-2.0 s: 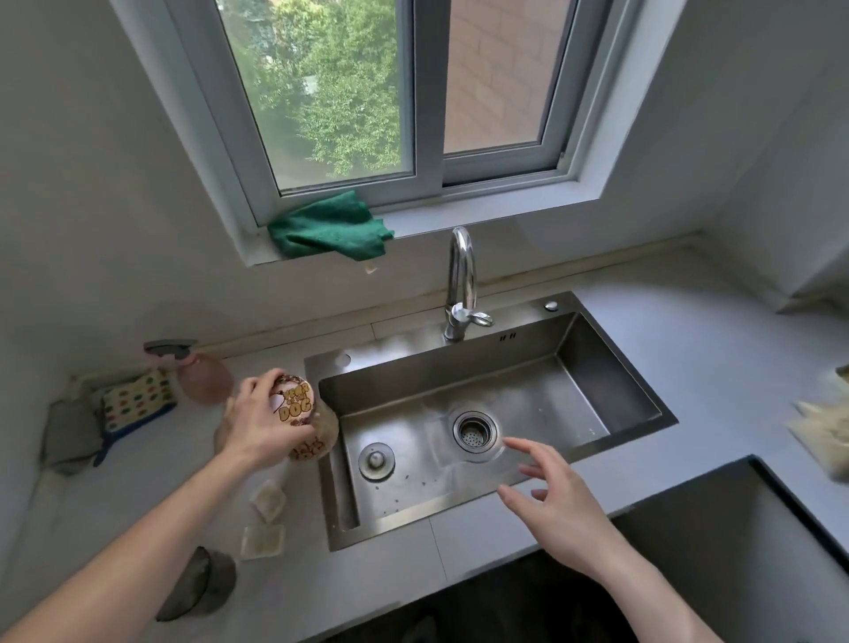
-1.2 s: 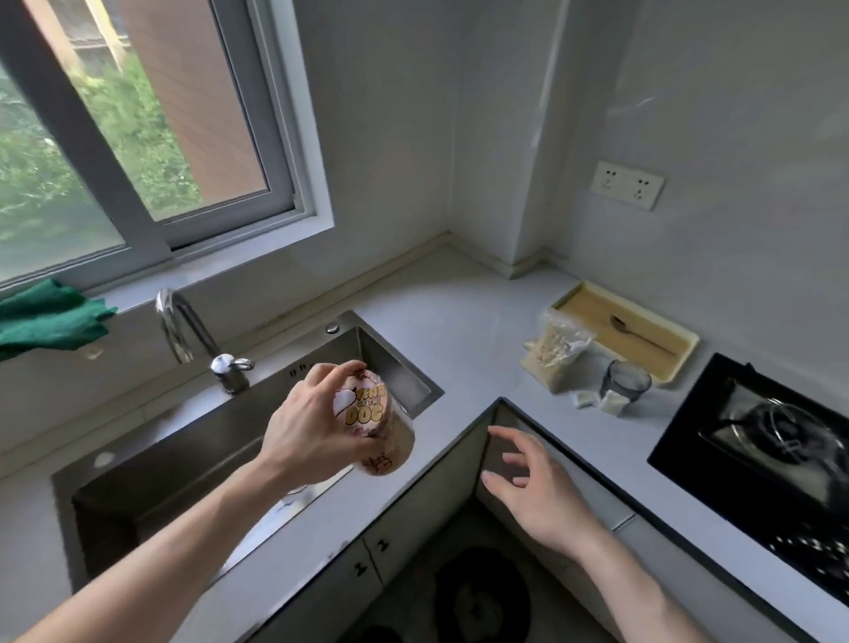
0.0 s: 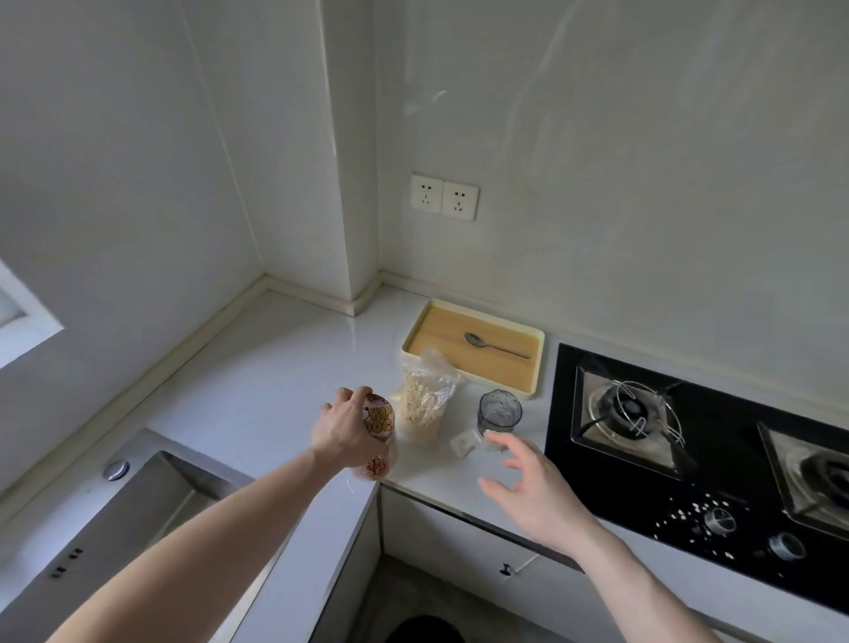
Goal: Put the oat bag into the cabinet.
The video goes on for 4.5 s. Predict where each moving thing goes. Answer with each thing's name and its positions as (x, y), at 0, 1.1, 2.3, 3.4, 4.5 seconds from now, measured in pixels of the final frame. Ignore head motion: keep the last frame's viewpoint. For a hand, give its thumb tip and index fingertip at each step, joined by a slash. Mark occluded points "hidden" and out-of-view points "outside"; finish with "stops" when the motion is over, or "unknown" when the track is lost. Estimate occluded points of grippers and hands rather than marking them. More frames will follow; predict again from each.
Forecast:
left hand: (387, 446)/(372, 392) (403, 408)/(392, 346) outside outside unknown
right hand: (483, 475)/(483, 434) (503, 423)/(504, 383) outside outside outside

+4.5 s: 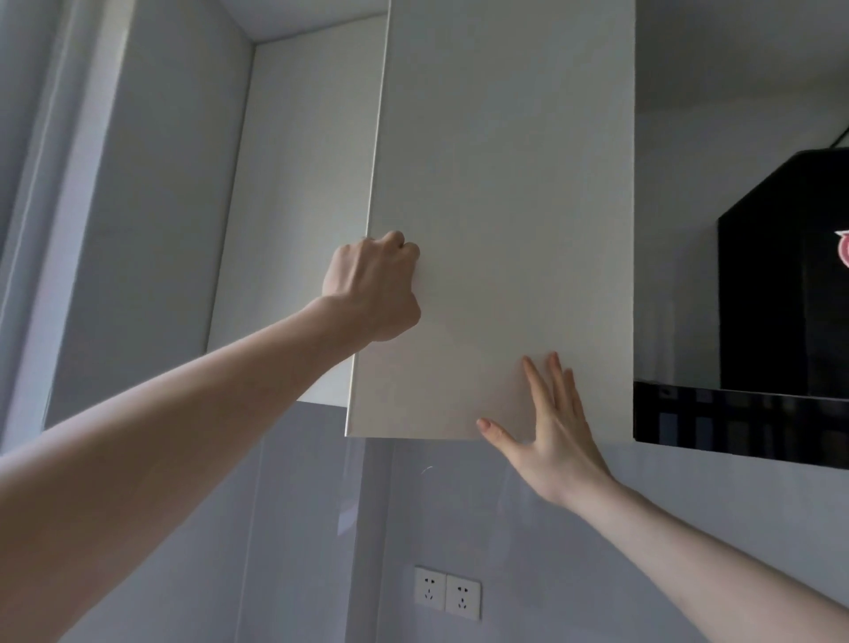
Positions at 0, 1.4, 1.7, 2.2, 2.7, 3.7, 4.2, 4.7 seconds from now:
glass jar with cartoon dog lid: outside outside outside outside outside outside outside (392, 606)
white cabinet door with black knob: (501, 199) (620, 187) (622, 189) (691, 293) stops
left hand: (398, 281)/(404, 266) outside outside outside outside outside outside (383, 613)/(379, 549)
right hand: (483, 418)/(529, 355) outside outside outside outside outside outside (405, 615)/(410, 547)

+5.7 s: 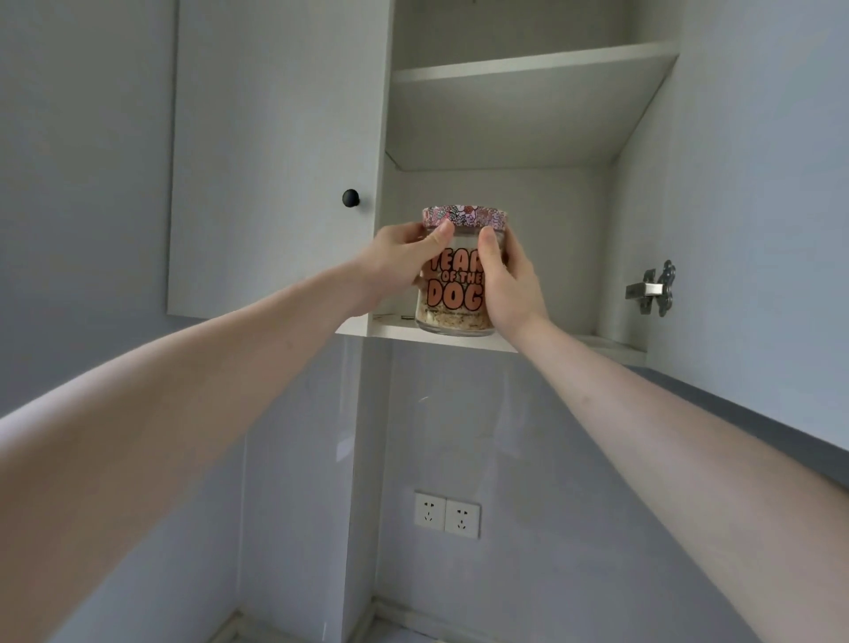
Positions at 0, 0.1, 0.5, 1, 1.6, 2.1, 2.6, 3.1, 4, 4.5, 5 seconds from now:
glass jar with cartoon dog lid: (459, 270) (463, 272) (474, 280) (477, 285) (478, 287) (476, 288) (479, 287) (467, 287) stops
left hand: (453, 223)/(454, 248) (455, 227)/(456, 252) (471, 235)/(465, 256) (469, 269)/(465, 281) (460, 298)/(448, 308) (443, 312)/(459, 305) (439, 309)/(439, 299) (431, 418)/(430, 370) outside outside outside
right hand: (484, 225)/(474, 223) (485, 227)/(477, 225) (494, 241)/(488, 240) (492, 254)/(491, 263) (481, 303)/(508, 290) (488, 321)/(489, 300) (501, 316)/(487, 303) (477, 385)/(477, 351) outside outside outside

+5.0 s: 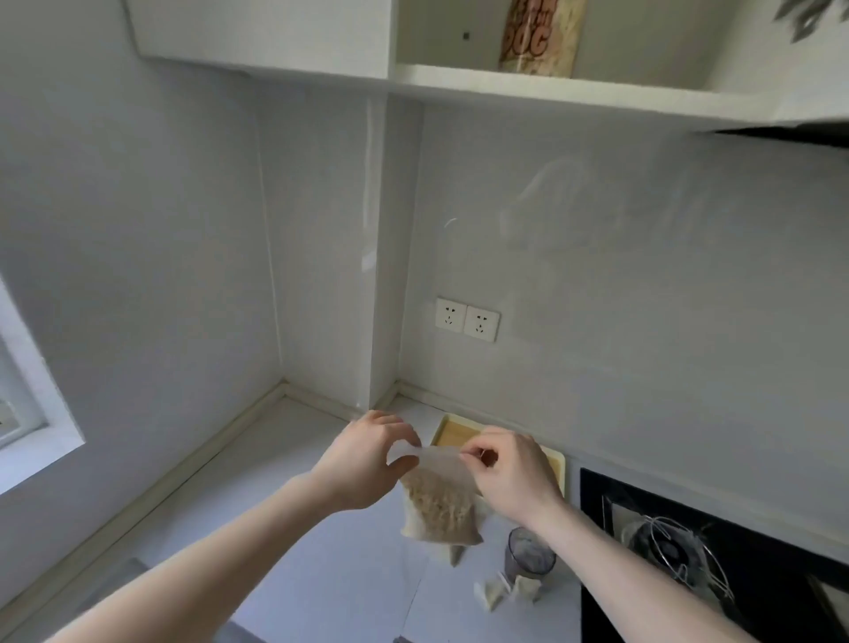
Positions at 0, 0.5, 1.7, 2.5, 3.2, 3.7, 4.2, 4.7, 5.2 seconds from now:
clear zip bag of oats: (440, 499) (463, 358) outside (566, 30) (555, 30) (561, 16) (563, 30) stops
clear zip bag of oats: (452, 553) (452, 553) (452, 553) (452, 553) (452, 553) (452, 553) (452, 553) (446, 502) (447, 509)
left hand: (417, 455)/(420, 444) (449, 274)/(440, 281) outside (546, 2)/outside (534, 16)/(511, 21) (504, 78)/(488, 37) (419, 330)/(428, 285) (369, 480)/(380, 457) (335, 527)/(345, 503)
right hand: (463, 453)/(463, 461) (516, 282)/(517, 289) outside outside (589, 6)/outside (573, 33)/outside (494, 324)/(495, 282) (461, 482)/(471, 458) (461, 484)/(476, 468)

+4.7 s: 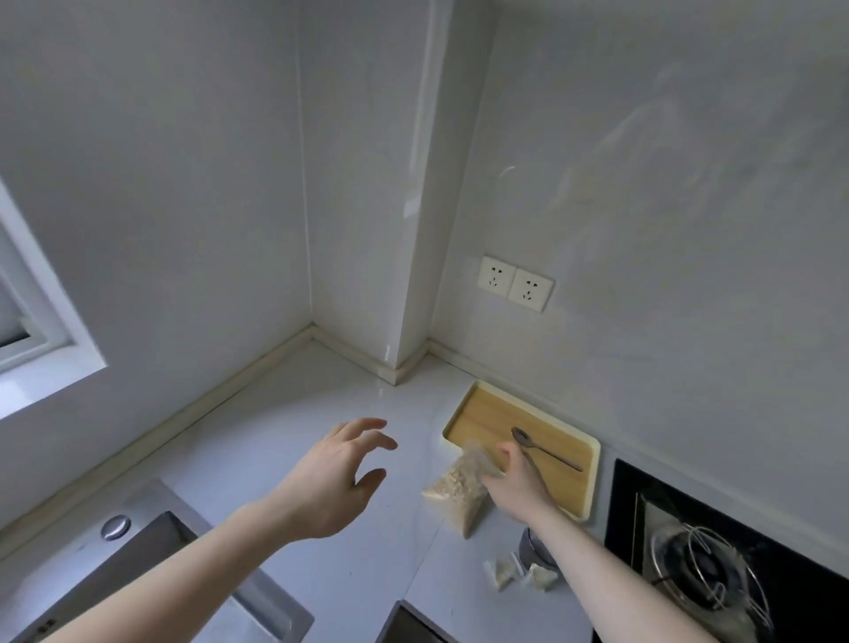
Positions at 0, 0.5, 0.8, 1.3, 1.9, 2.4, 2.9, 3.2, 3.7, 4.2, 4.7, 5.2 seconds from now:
clear zip bag of oats: (463, 492) (462, 490) (460, 492) (455, 495) (418, 532) (428, 552) (411, 566) (412, 531) (498, 425) hidden hidden outside
left hand: (382, 464)/(396, 439) (342, 503)/(355, 479) (329, 519)/(341, 494) (333, 525)/(348, 499) (381, 515)/(396, 484) (420, 523)/(418, 522) (387, 517)/(405, 524) (375, 473)/(388, 471) (487, 307)/(466, 308) outside unknown
right hand: (481, 472)/(495, 446) (480, 467)/(497, 452) (476, 474)/(486, 469) (478, 468)/(480, 464) (433, 514)/(426, 513) (446, 561)/(440, 556) (464, 548)/(463, 555) (458, 485)/(457, 493) (555, 311)/(556, 328) outside unknown

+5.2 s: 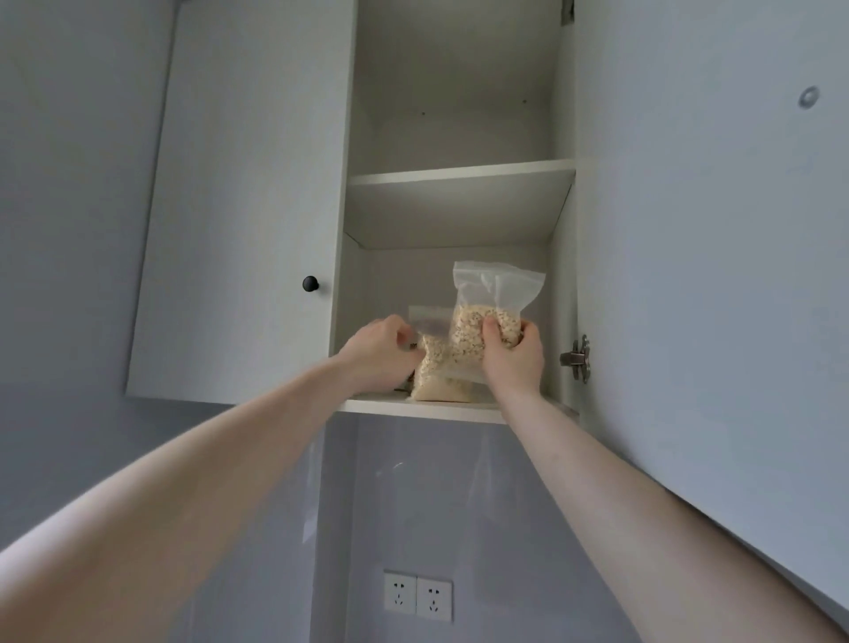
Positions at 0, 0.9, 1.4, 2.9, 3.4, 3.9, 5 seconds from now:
white cabinet door with black knob: (716, 252) (716, 252) (716, 252) (716, 252) (546, 191) (464, 204) (460, 220)
clear zip bag of oats: (488, 322) (474, 354) (473, 348) (670, 379) (670, 379) hidden hidden
left hand: (421, 347)/(411, 341) (420, 381)/(414, 360) (417, 385)/(415, 364) outside/(740, 372) outside (442, 465)/(421, 460) (311, 405)/(291, 368)
right hand: (491, 317)/(503, 319) (496, 334)/(518, 331) (448, 359)/(479, 334) outside outside (728, 588)/(726, 454) (504, 451)/(511, 368)

